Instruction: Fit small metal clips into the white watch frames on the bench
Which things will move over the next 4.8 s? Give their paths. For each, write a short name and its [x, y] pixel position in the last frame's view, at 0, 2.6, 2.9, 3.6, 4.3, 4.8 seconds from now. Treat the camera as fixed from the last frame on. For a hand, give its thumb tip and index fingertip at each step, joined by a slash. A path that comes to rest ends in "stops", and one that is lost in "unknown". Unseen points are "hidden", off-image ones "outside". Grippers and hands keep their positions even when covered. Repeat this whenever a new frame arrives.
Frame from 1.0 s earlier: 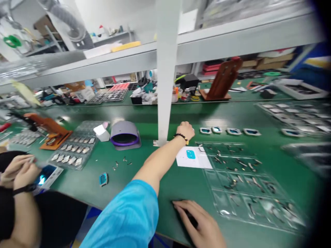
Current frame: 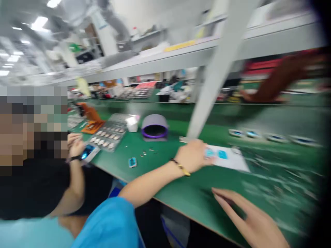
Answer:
white watch frame with blue film: [209, 153] hidden [185, 153] [183, 153] [179, 151] hidden
white watch frame with blue film: [236, 133] [218, 138] [200, 157] [198, 156] [185, 151] [188, 153]
white watch frame with blue film: [252, 134] hidden hidden [212, 166] [194, 155] [194, 158]
white watch frame with blue film: [277, 138] [277, 138] [277, 138] [277, 138] [277, 138] [248, 145]

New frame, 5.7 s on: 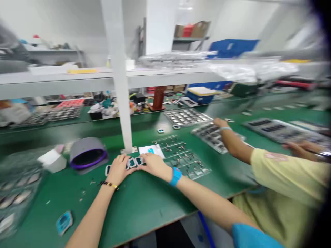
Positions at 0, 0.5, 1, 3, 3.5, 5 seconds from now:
white watch frame with blue film: [108, 170] [108, 170] [108, 170] hidden hidden [74, 211]
white watch frame with blue film: [161, 131] [157, 131] [154, 137] [146, 159] stops
left hand: [136, 167]/[132, 158] [145, 177]/[145, 161] unknown
right hand: [139, 163]/[141, 156] [160, 132]/[160, 129] [158, 138]/[159, 133] unknown

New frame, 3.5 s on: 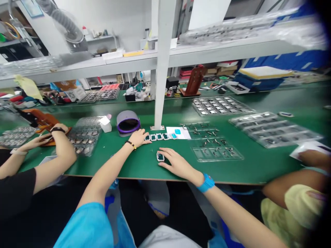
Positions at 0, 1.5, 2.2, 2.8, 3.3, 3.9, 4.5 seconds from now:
white watch frame with blue film: hidden [120, 156] [111, 157] stops
white watch frame with blue film: hidden [129, 156] [119, 155] stops
white watch frame with blue film: [159, 136] [159, 136] [160, 136] [160, 141] [161, 142] [150, 168] [125, 168]
white watch frame with blue film: [165, 136] [165, 136] [165, 136] [166, 136] [167, 137] [163, 147] [132, 166]
white watch frame with blue film: [173, 136] [173, 136] [175, 136] [174, 136] [175, 137] [172, 148] [139, 167]
left hand: [152, 142]/[148, 134] [132, 157]/[128, 141] [165, 142]/[161, 133] [165, 145]/[161, 138] [165, 147]/[159, 140] [157, 177]/[150, 164] [132, 174]/[127, 161]
right hand: [160, 163]/[157, 153] [144, 153]/[142, 142] [174, 141]/[171, 131] [170, 141]/[167, 131] [169, 141]/[167, 129] [165, 152]/[163, 140] [134, 173]/[133, 162]

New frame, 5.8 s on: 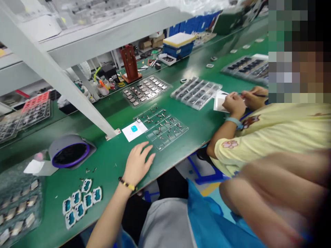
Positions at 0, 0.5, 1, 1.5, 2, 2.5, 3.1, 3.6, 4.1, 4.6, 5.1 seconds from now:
small dark metal clip: hidden hidden hidden hidden [133, 128] [134, 137] [125, 154] [116, 156] hidden hidden hidden
left hand: [153, 155]/[153, 147] [159, 145]/[158, 140] [157, 149]/[157, 143] [150, 143]/[152, 142] [135, 134]/[134, 130] [134, 138]/[138, 138] [126, 157]/[130, 157] [118, 154]/[121, 156] [110, 158]/[110, 165] [120, 165]/[118, 158] [105, 165]/[106, 160]

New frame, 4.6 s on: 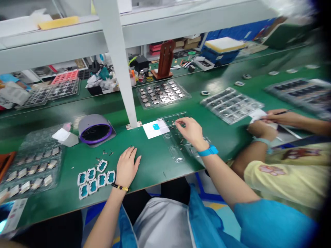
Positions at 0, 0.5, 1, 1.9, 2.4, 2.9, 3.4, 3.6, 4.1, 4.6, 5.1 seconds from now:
small dark metal clip: hidden hidden hidden hidden [158, 121] [150, 138] [148, 135] [150, 137] [150, 138] [151, 138] [144, 134]
left hand: [138, 156]/[137, 149] [123, 152]/[124, 148] [120, 151]/[122, 145] [117, 149]/[118, 143] [147, 136]/[149, 128] [151, 141]/[151, 141] [148, 134]/[147, 137] [149, 135]/[148, 138] [150, 136]/[149, 138] [149, 136]/[148, 139] [145, 134]/[144, 137]
right hand: [176, 123]/[175, 124] [175, 120]/[171, 119] [163, 120]/[161, 120] [162, 121]/[159, 119] [161, 123]/[157, 122] [154, 138]/[150, 137] [152, 137]/[150, 135] [152, 139]/[151, 138] [152, 140]/[152, 140] [153, 141]/[153, 142] [156, 125]/[155, 126]

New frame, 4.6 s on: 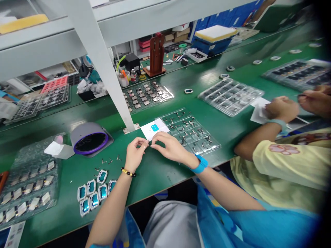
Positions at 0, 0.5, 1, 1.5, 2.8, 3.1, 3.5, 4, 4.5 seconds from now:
small dark metal clip: [150, 143] [142, 139] [135, 153] [113, 165] hidden hidden hidden hidden hidden
small dark metal clip: hidden hidden hidden hidden [145, 136] [147, 137] [146, 141] stops
left hand: [148, 141]/[147, 143] [143, 139]/[142, 141] [135, 154]/[135, 157] [112, 165]/[112, 165] [147, 141]/[142, 137] [149, 141]/[145, 139] [148, 141]/[147, 142] [148, 143]/[147, 145] [149, 143]/[149, 146]
right hand: [152, 146]/[153, 147] [154, 127]/[154, 128] [154, 125]/[153, 126] [162, 123]/[161, 123] [147, 137]/[145, 135] [146, 139]/[145, 138] [147, 141]/[147, 140] [151, 138]/[150, 139] [165, 122]/[166, 124]

